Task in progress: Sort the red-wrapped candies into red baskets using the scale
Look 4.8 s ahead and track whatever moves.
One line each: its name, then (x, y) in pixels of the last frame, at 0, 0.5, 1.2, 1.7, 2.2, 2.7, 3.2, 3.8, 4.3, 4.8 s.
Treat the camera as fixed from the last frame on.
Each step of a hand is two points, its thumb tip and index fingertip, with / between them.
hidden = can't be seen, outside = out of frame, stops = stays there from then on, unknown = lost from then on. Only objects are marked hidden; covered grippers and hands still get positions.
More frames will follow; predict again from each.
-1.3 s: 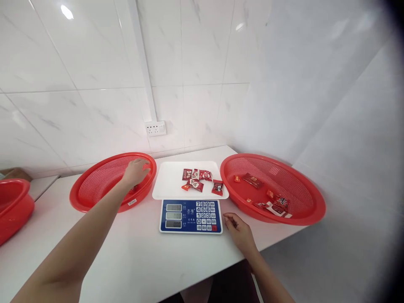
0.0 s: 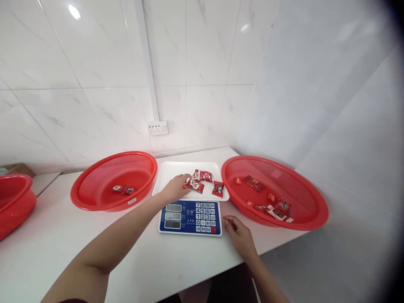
small orange-red candy: (186, 185) (129, 178) stops
red and white wrapped candy: (196, 175) (196, 175) (196, 175) (195, 173) (168, 175) (145, 176) stops
red wrapped candy with white print: (206, 176) (206, 176) (206, 176) (206, 176) (206, 176) (205, 177) (161, 185) (115, 194) stops
left hand: (190, 189)/(191, 178) (173, 176)/(175, 170) (158, 170)/(158, 165) (197, 179)/(195, 173) (147, 166)/(145, 160) (204, 180)/(207, 176) (151, 169)/(152, 165) (220, 194)/(222, 188) (151, 178)/(152, 173) (162, 211)/(164, 206)
right hand: (225, 220)/(223, 220) (225, 220)/(222, 220) (225, 220)/(222, 220) (226, 221)/(223, 220) (224, 221)/(222, 220) (225, 221)/(223, 220) (224, 221)/(222, 220) (225, 221)/(222, 220) (225, 221)/(223, 217) (278, 210)/(268, 215)

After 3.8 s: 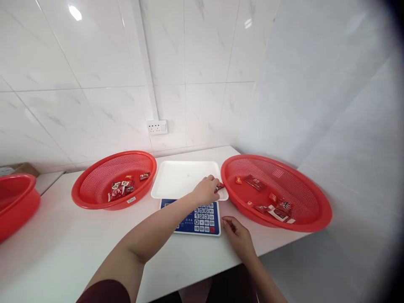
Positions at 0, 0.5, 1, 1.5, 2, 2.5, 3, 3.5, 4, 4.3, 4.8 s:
red plastic basket: (275, 193) (275, 193) (269, 186) (279, 171) (268, 142) (195, 137) (253, 144) (253, 171) (250, 172) stops
blue digital scale: (191, 218) (191, 218) (191, 218) (191, 218) (191, 218) (191, 218) (191, 218) (191, 218) (186, 217) (182, 219) (175, 225)
white tray: (189, 179) (189, 179) (189, 179) (189, 179) (189, 179) (189, 179) (189, 179) (189, 179) (185, 181) (182, 182) (178, 186)
large red candy packet: (254, 183) (254, 183) (254, 183) (264, 155) (248, 159) (206, 171) (164, 184) stops
long white candy packet with red ends: (280, 215) (280, 215) (280, 215) (292, 187) (282, 168) (212, 175) (157, 180) stops
red wrapped candy with white lettering: (285, 206) (285, 206) (285, 206) (301, 175) (287, 159) (218, 165) (176, 169) stops
left hand: (218, 194)/(221, 188) (149, 177)/(150, 172) (160, 210)/(161, 205) (155, 208)/(155, 205) (155, 210)/(155, 206) (152, 210)/(154, 207) (151, 210)/(153, 207) (151, 208)/(152, 203) (152, 202)/(158, 195) (149, 200)/(158, 195) (128, 192)/(141, 188)
right hand: (223, 221)/(221, 220) (224, 221)/(222, 217) (278, 210)/(267, 215) (276, 214)/(282, 210) (277, 184)/(281, 178) (222, 172)/(240, 153) (250, 180)/(268, 172) (255, 192)/(264, 192) (228, 195)/(219, 195) (218, 201)/(210, 200) (245, 194)/(238, 192)

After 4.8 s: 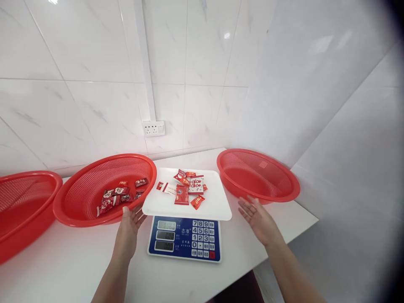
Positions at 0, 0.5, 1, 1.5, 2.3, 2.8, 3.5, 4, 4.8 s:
red plastic basket: (106, 190) (97, 182) stops
red plastic basket: (258, 176) (265, 182) (271, 189) (267, 188) stops
blue digital scale: (185, 238) (185, 238) (185, 238) (184, 237) (190, 230) stops
white packet with red lettering: (196, 184) (196, 184) (196, 184) (196, 184) (196, 184) (195, 179) (204, 179) stops
small orange-red candy: (198, 202) (198, 202) (198, 202) (198, 202) (198, 202) (198, 202) (188, 191) (138, 216) (128, 193)
left hand: (127, 204)/(140, 197) (102, 211)/(103, 209) (126, 208)/(132, 204) (138, 208)/(149, 199) (114, 202)/(110, 192) (134, 189)/(140, 183) (131, 188)/(136, 185) (175, 212)/(178, 210) (130, 187)/(132, 184)
right hand: (253, 198)/(245, 196) (285, 204)/(288, 206) (299, 218)/(302, 224) (241, 225)/(228, 218) (217, 196)/(215, 191) (205, 182)/(205, 175) (205, 191)/(199, 188) (178, 211)/(174, 205) (187, 192)/(192, 186)

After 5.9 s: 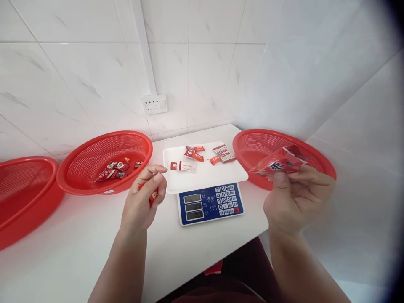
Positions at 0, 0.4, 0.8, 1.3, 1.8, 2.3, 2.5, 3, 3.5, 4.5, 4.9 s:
large red candy packet: (278, 162) (228, 181) (174, 184) (146, 181) stops
long white candy packet with red ends: (187, 167) (187, 167) (187, 167) (187, 167) (187, 167) (184, 163) (190, 164) hidden hidden (207, 166) (207, 166)
small orange-red candy: (153, 195) (170, 196) hidden hidden hidden hidden hidden hidden hidden hidden hidden
small red candy: (174, 166) (174, 166) (174, 166) (174, 166) (174, 166) (174, 166) (174, 166) (174, 165) (186, 167) stops
left hand: (161, 174)/(165, 171) (191, 197)/(189, 170) (175, 179)/(178, 173) (136, 163)/(145, 164) (138, 165)/(146, 163) (136, 165)/(143, 163) (134, 165)/(142, 164) (138, 166)/(146, 164) stops
right hand: (276, 173)/(289, 177) (236, 189)/(236, 192) (223, 183)/(215, 181) (223, 163)/(218, 154) (201, 169)/(196, 157) (185, 179)/(179, 168) (188, 180)/(183, 172) (171, 180)/(170, 171) (189, 163)/(187, 160) (221, 162)/(213, 157) (211, 155)/(209, 152)

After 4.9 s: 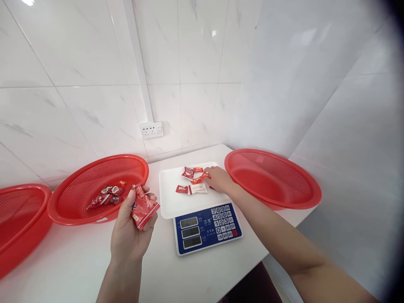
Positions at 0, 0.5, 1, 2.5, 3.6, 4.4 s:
large red candy packet: (144, 208) (144, 207) (145, 209) (144, 211) (155, 279) (173, 219)
small red candy: (182, 189) (182, 189) (182, 190) (190, 187) stops
left hand: (136, 190)/(141, 189) (136, 191)/(140, 188) (136, 191)/(142, 189) (136, 191)/(144, 190) outside/(171, 286) (168, 217)/(172, 210)
right hand: (206, 176)/(204, 173) (198, 195)/(193, 188) (187, 202)/(183, 190) (217, 185)/(211, 180) (213, 250)/(230, 265) (212, 248)/(222, 261)

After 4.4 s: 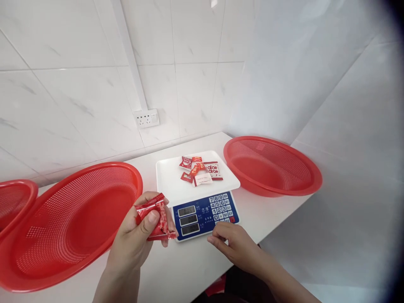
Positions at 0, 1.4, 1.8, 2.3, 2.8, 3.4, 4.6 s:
large red candy packet: (156, 218) (193, 218) (188, 187) (185, 189) stops
small orange-red candy: hidden hidden (153, 204) hidden hidden (155, 205) (142, 195)
small orange-red candy: (200, 167) (200, 167) (200, 167) (197, 169) (191, 179) (174, 207) (138, 215)
small orange-red candy: (194, 171) (194, 171) (194, 171) (194, 172) hidden hidden (144, 204)
left hand: (158, 211)/(165, 202) (201, 224)/(196, 206) (169, 195)/(168, 188) (160, 194)/(166, 193) (163, 197)/(168, 195) (166, 194)/(170, 191) (141, 186)/(145, 181)
right hand: (208, 236)/(218, 247) (196, 213)/(195, 214) (191, 178)/(187, 176) (201, 170)/(193, 166) (199, 167)/(195, 165) (176, 192)/(171, 196) (204, 183)/(198, 174)

